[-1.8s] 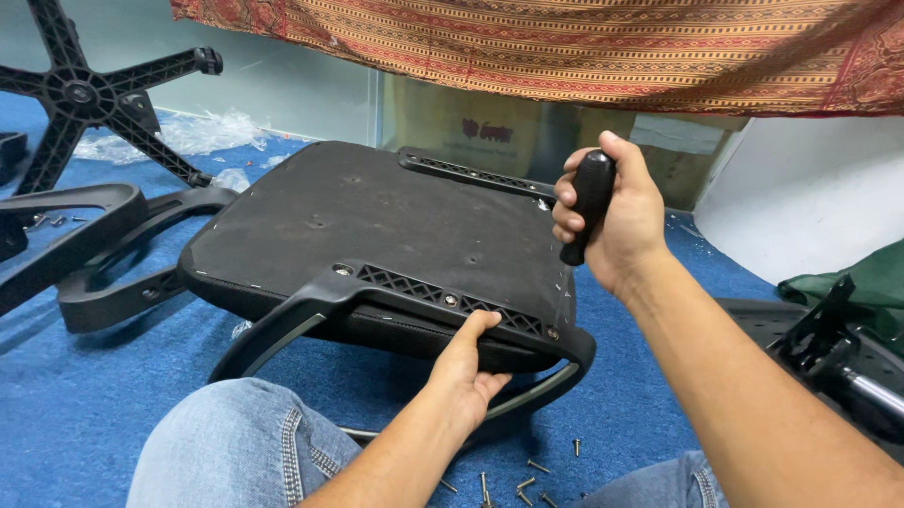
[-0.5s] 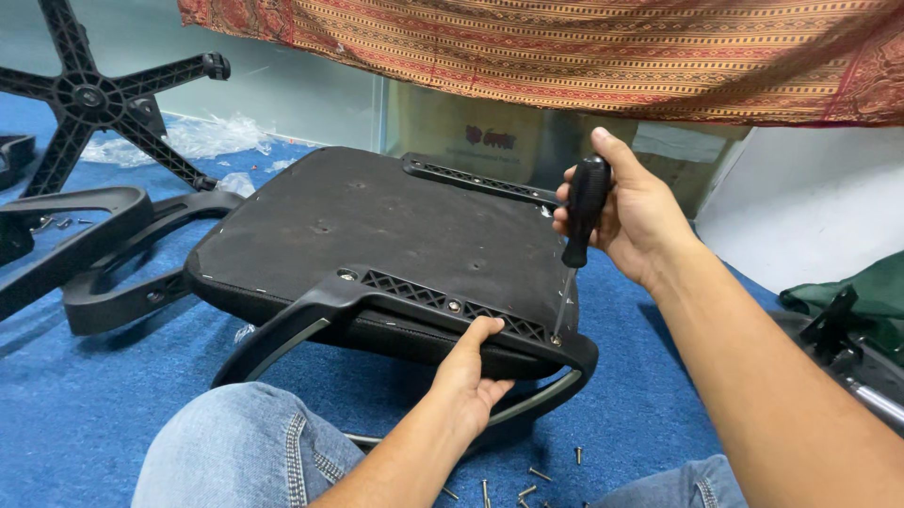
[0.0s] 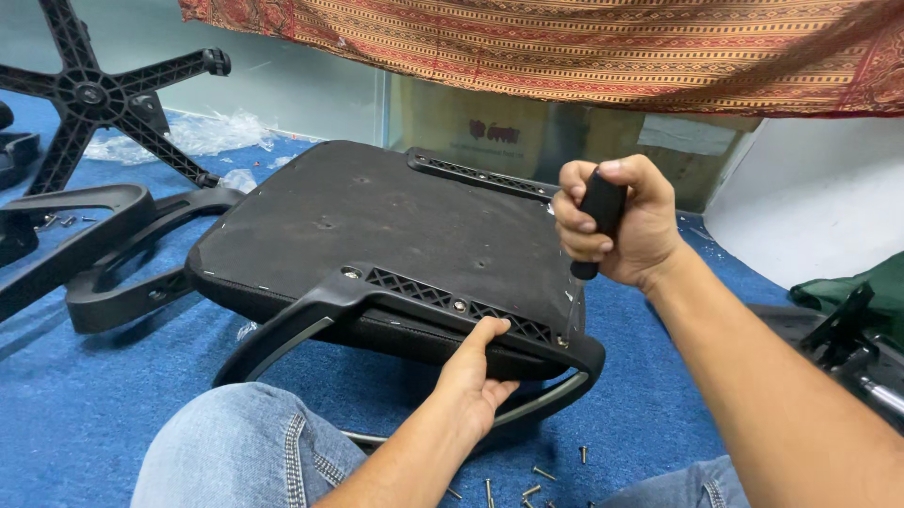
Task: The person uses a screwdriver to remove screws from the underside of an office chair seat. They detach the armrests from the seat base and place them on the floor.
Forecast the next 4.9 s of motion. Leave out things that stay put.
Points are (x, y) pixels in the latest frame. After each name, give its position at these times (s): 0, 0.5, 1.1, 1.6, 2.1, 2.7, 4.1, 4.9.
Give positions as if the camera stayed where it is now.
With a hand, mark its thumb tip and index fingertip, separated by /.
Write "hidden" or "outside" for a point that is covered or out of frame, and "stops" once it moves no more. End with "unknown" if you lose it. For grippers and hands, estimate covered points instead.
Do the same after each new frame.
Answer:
black-handled screwdriver: (589, 248) (604, 242) (618, 252) (584, 332) (587, 332) (592, 342) (611, 344) (686, 261)
black office chair seat: (391, 250) (391, 253) (387, 258) (388, 257) (394, 263) (392, 273) stops
left hand: (505, 323)/(511, 331) (502, 319)/(510, 329) (497, 320)/(505, 329) (480, 313)/(497, 334) (499, 381)/(498, 365) (472, 396)/(472, 382) (565, 357)/(574, 372) (565, 354)/(575, 368)
right hand: (612, 161)/(586, 195) (646, 150)/(618, 168) (566, 271)/(561, 240) (553, 363)/(555, 323) (558, 366)/(564, 327) (568, 378)/(569, 341) (575, 365)/(580, 342) (720, 181)/(709, 220)

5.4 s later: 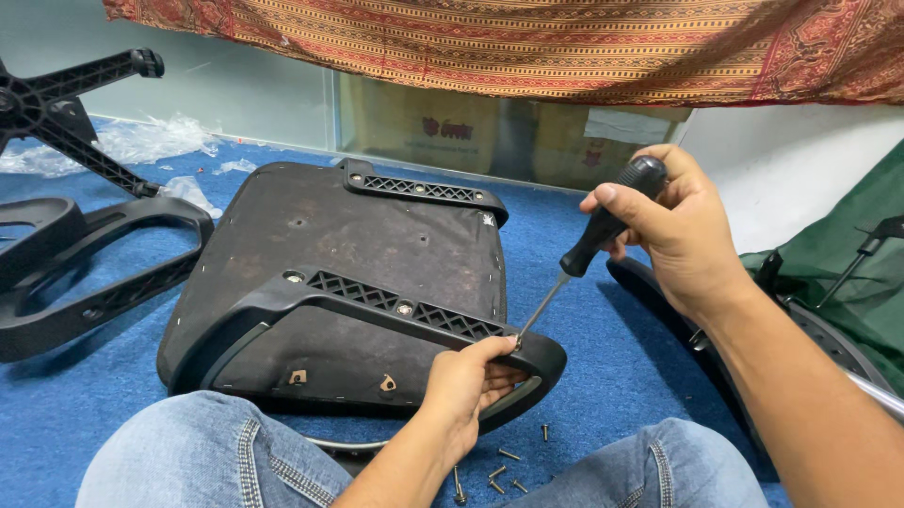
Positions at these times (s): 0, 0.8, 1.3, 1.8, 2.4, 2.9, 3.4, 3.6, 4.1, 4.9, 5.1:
black-handled screwdriver: (590, 244) (577, 236) (641, 259) (547, 327) (602, 334) (571, 310) (525, 329) (522, 331) (434, 283) (429, 283) (437, 279)
metal screw: (516, 343) (512, 337) (516, 341) (512, 341) (532, 319) hidden hidden hidden hidden hidden hidden
left hand: (508, 340)/(521, 354) (506, 339)/(519, 351) (510, 346)/(515, 355) (497, 340)/(511, 348) (478, 321)/(482, 337) (468, 323)/(480, 341) (403, 298)/(425, 322) (408, 296)/(419, 305) (408, 296)/(422, 308) (409, 294)/(426, 305) (393, 293)/(416, 303)
right hand: (609, 187)/(623, 169) (596, 186)/(592, 165) (578, 184)/(578, 165) (512, 352)/(526, 347) (535, 309)/(539, 313) (539, 336)/(547, 324) (499, 378)/(508, 328) (499, 374)/(506, 329) (422, 304)/(424, 296) (418, 309)/(426, 298) (421, 311)/(430, 301)

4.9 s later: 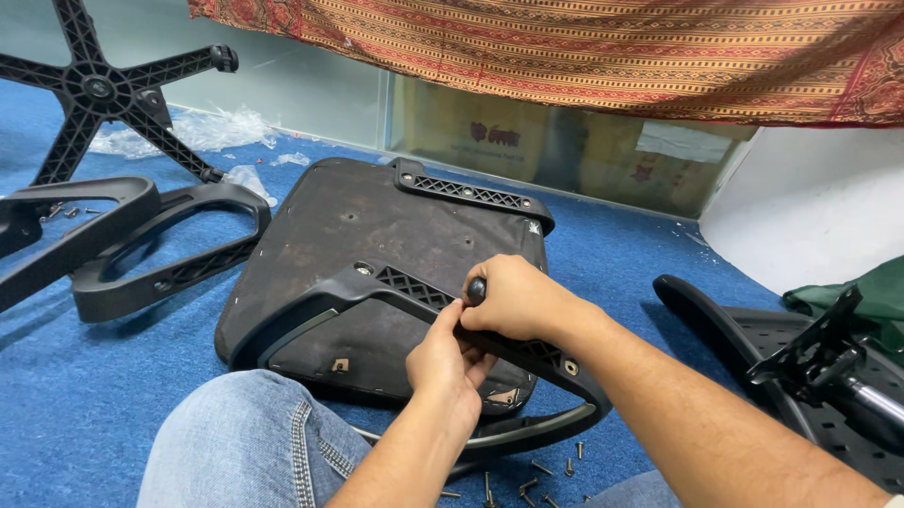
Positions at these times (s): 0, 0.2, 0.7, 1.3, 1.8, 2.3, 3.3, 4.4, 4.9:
black-handled screwdriver: (479, 291) (487, 287) (635, 347) (527, 335) (563, 327) (439, 259) (414, 267) (673, 381) (623, 376)
black loop armrest: (422, 312) (422, 310) (433, 322) (441, 322) (471, 328) (470, 331) (468, 330) (547, 371) (579, 391)
metal screw: (460, 309) (463, 314) (559, 330) hidden hidden hidden hidden hidden hidden
metal screw: (363, 270) (363, 270) (363, 270) (363, 270) (363, 270) (363, 270) (387, 291) (628, 365) (623, 378)
left hand: (457, 300)/(473, 311) (441, 298)/(463, 309) (437, 299)/(445, 307) (446, 300)/(450, 307) (380, 290)/(389, 306) (384, 287)/(399, 295) (389, 288)/(403, 290) (521, 334)/(514, 318) (634, 394)/(602, 365)
right hand: (466, 316)/(474, 305) (469, 318)/(478, 309) (561, 327)/(562, 324) (517, 384)/(514, 338) (546, 380)/(544, 326) (429, 287)/(420, 269) (404, 293)/(409, 277) (615, 363)/(610, 364) (587, 382)/(578, 379)

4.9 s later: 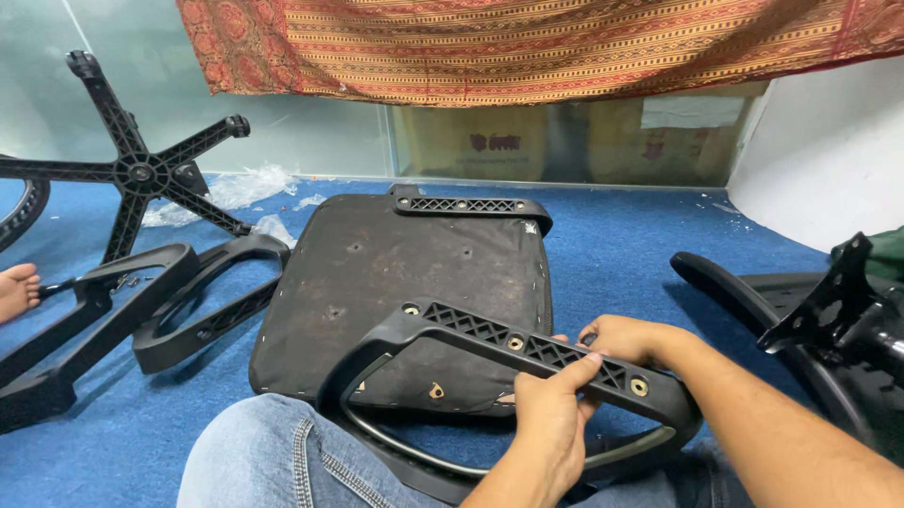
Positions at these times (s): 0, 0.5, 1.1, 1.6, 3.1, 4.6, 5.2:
black-handled screwdriver: (621, 350) (621, 366) (592, 388) (550, 390) (571, 368) (563, 439) (691, 346)
black office chair seat: (407, 301) (407, 301) (407, 301) (407, 301) (410, 297) (497, 312) (501, 310)
black loop armrest: (501, 356) (425, 305) (256, 267) (234, 343) (196, 362) stops
metal screw: (581, 346) (543, 338) (520, 359) hidden hidden hidden hidden
left hand: (592, 359)/(567, 337) (495, 324)/(487, 303) (305, 345)/(281, 334) (258, 411)/(250, 412) (445, 375)/(416, 410) (431, 368)/(386, 363) (509, 454)/(523, 354)
right hand: (586, 360)/(579, 359) (548, 352)/(548, 357) (517, 370)/(524, 369) (482, 363)/(481, 346) (552, 325)/(560, 328) (553, 388)/(551, 397) (657, 303)/(658, 296)

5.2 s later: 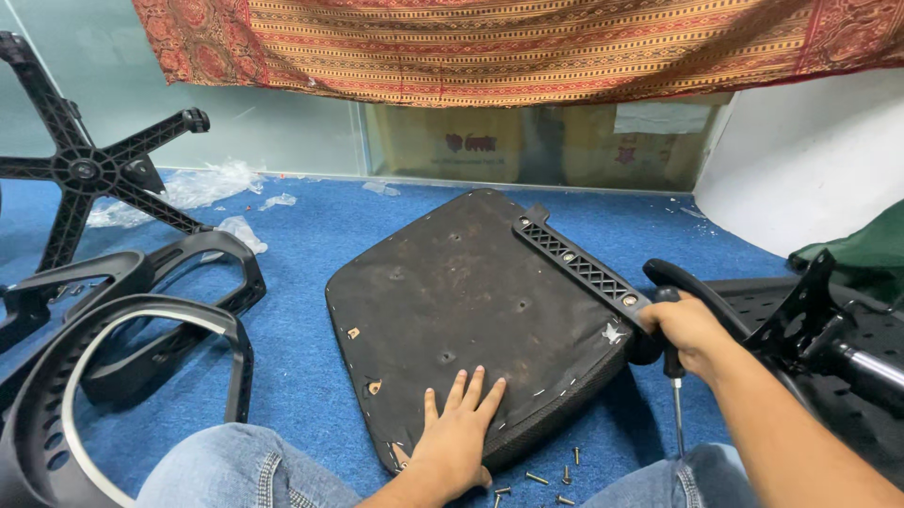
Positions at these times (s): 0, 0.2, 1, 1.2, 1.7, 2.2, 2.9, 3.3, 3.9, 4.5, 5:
black-handled screwdriver: (674, 364) (664, 363) (589, 392) (605, 350) (565, 371) (498, 385) (511, 311) (457, 226) (434, 234) (433, 237) (430, 242)
black office chair seat: (477, 325) (470, 327) (429, 315) (428, 315) (423, 312) (448, 288) (440, 286) (438, 285) (434, 286) stops
left hand: (487, 490)/(501, 377) (470, 485)/(491, 376) (321, 404)/(313, 414) (358, 370)/(350, 398) (460, 362)/(478, 391) (398, 329)/(416, 336) (401, 307)/(420, 342) (404, 315)/(424, 349) (418, 321)/(434, 336) (423, 321)/(437, 337) (425, 324)/(436, 338)
right hand: (639, 319)/(640, 310) (631, 323)/(630, 318) (556, 331)/(555, 337) (566, 282)/(575, 302) (534, 292)/(531, 319) (497, 308)/(498, 333) (518, 246)/(516, 252) (461, 153)/(460, 152) (432, 156)/(427, 164) (433, 139)/(426, 178) (423, 146)/(420, 186)

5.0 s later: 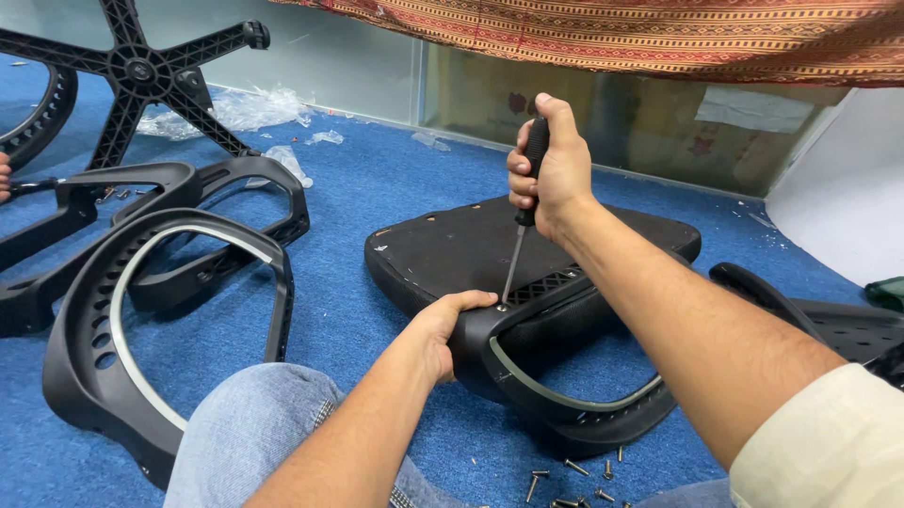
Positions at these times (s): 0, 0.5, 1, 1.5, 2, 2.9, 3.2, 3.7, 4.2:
black-handled screwdriver: (527, 206) (532, 204) (532, 208) (514, 203) (536, 209) (491, 205) (495, 209) (508, 208) (504, 202)
right hand: (546, 95)/(528, 142) (551, 97)/(537, 141) (554, 90)/(539, 136) (521, 92)/(510, 143) (567, 100)/(543, 155) (466, 169)/(476, 160) (471, 173)/(485, 144) (496, 184)/(488, 176) (476, 159)/(506, 149)

